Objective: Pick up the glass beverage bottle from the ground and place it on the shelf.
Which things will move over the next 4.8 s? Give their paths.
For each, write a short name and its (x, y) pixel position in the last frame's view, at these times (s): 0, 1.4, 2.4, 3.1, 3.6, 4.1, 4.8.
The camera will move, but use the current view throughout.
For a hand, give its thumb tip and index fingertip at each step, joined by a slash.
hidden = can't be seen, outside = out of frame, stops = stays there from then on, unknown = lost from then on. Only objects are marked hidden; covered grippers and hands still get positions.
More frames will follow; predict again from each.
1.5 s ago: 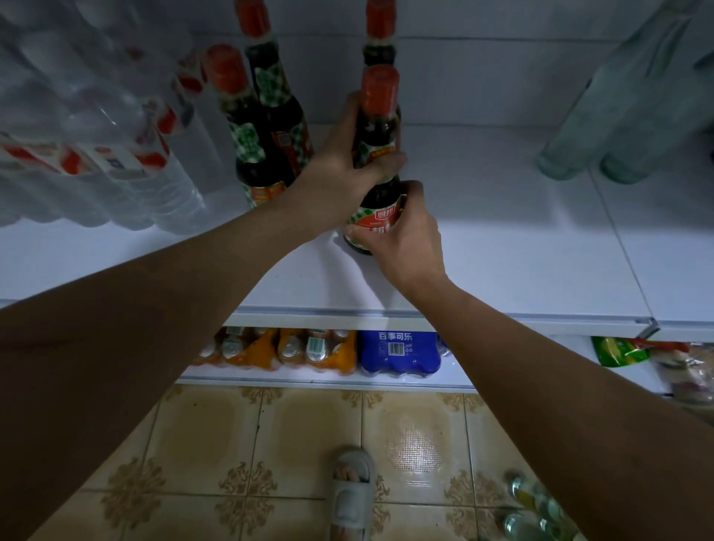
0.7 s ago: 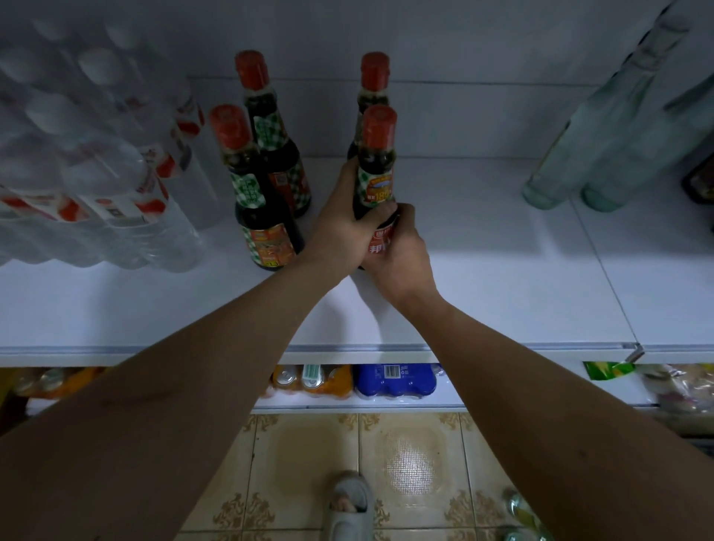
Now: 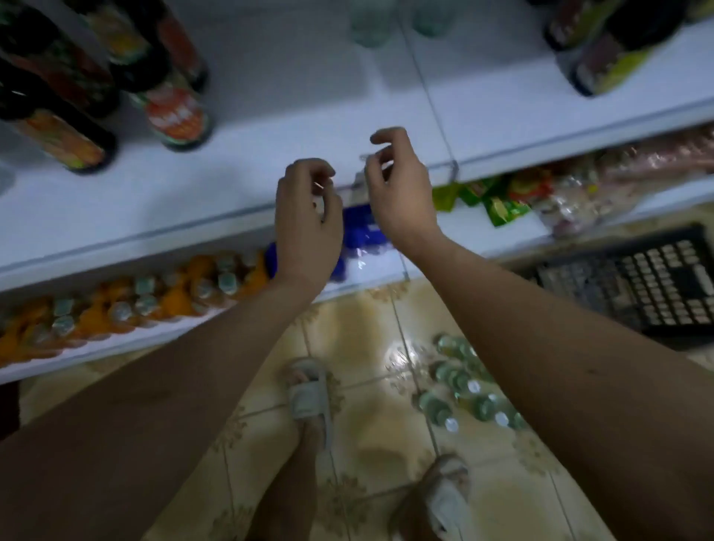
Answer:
clear glass bottle with yellow label: (489, 408) (495, 407) (516, 426) (509, 420) (594, 440) hidden hidden
clear glass bottle with yellow label: (515, 417) (515, 417) (515, 417) (520, 419) (636, 447) outside hidden
left hand: (325, 188)/(330, 178) (486, 426)/(490, 398) (526, 440)/(510, 419) (516, 435)/(502, 413) (595, 451)/(564, 422) outside unknown
right hand: (376, 158)/(374, 144) (496, 419)/(495, 404) (565, 399)/(552, 397) (518, 436)/(520, 408) (627, 448)/(624, 433) outside unknown

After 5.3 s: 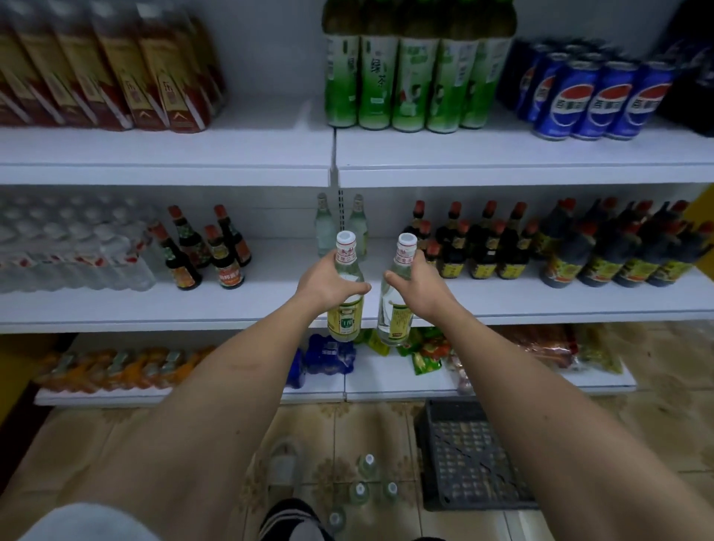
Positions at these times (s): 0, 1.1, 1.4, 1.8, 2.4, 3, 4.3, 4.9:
clear glass bottle with yellow label: (346, 290) (322, 252) (322, 250) (322, 249) (322, 249) (325, 249) (330, 279) (330, 279)
clear glass bottle with yellow label: (398, 292) (368, 251) (380, 246) (386, 236) (390, 229) stops
left hand: (371, 285)/(354, 269) (336, 248)/(324, 239) (336, 249)/(326, 236) (334, 251)/(328, 239) (334, 253)/(328, 238) (337, 249)/(331, 236) (359, 437)/(355, 422) (322, 519)/(329, 500)
right hand: (383, 272)/(399, 264) (359, 237)/(373, 235) (372, 229)/(386, 226) (376, 222)/(390, 219) (381, 217)/(394, 215) (322, 269)/(332, 252) (380, 432)/(389, 420) (326, 520)/(336, 504)

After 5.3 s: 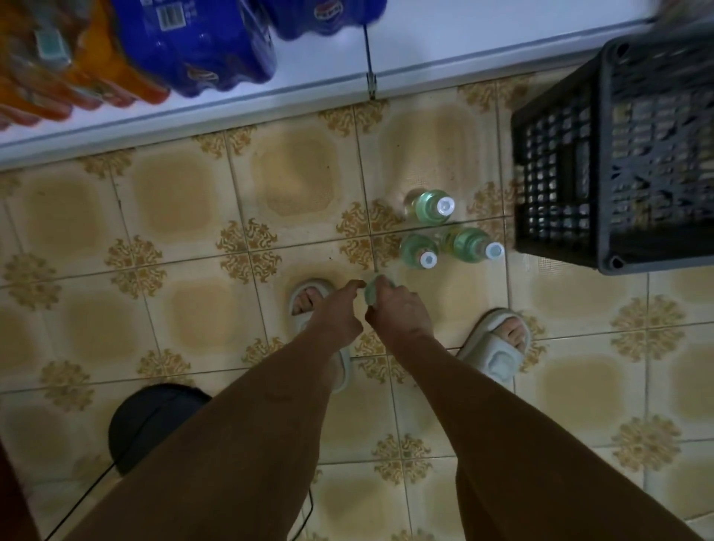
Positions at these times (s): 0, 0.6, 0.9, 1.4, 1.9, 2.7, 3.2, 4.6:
clear glass bottle with yellow label: (376, 291) (370, 299) (367, 284) (370, 262) (368, 265) (324, 131) hidden hidden
clear glass bottle with yellow label: (418, 252) (418, 252) (418, 252) (418, 252) (423, 257) (501, 175) hidden hidden
left hand: (356, 323)/(361, 283) (382, 306)/(381, 300) (396, 300)/(374, 275) (392, 276)/(374, 257) (385, 279)/(371, 259) (382, 123)/(332, 79) unknown
right hand: (374, 305)/(380, 280) (355, 296)/(367, 290) (419, 310)/(439, 301) (411, 281)/(435, 234) (409, 277)/(423, 244) (454, 202)/(505, 113) unknown

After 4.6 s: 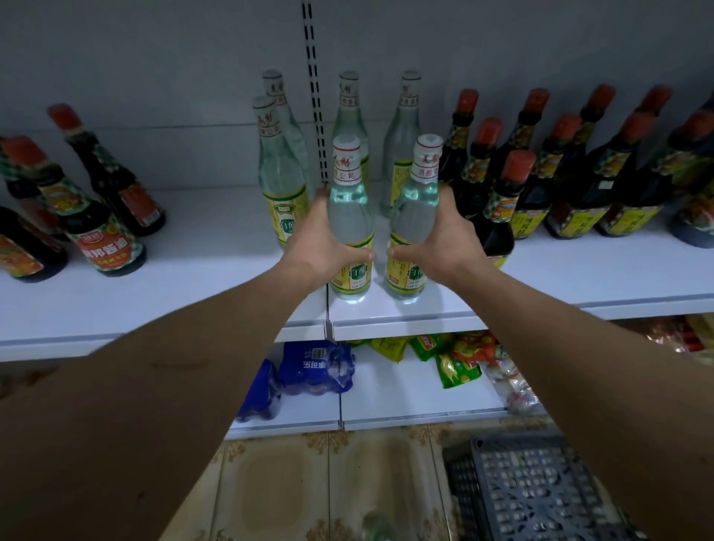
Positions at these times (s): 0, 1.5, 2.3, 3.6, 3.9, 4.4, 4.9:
clear glass bottle with yellow label: (349, 221) (361, 176) (354, 189) stops
clear glass bottle with yellow label: (414, 221) (411, 173) hidden hidden hidden (397, 216) (397, 216)
clear glass bottle with yellow label: (378, 527) (378, 527) (378, 527) (363, 528) (353, 517) (352, 426) (294, 241)
clear glass bottle with yellow label: outside outside outside outside outside (427, 449) (387, 292)
left hand: (380, 254)/(342, 199) (382, 204)/(350, 167) (362, 444)/(369, 448) outside/(364, 520) outside/(358, 507) (379, 453)/(362, 385) (321, 256)/(292, 192)
right hand: (386, 249)/(423, 196) (392, 208)/(427, 183) (428, 450)/(426, 450) outside outside/(445, 534) (403, 476)/(433, 424) (357, 307)/(387, 256)

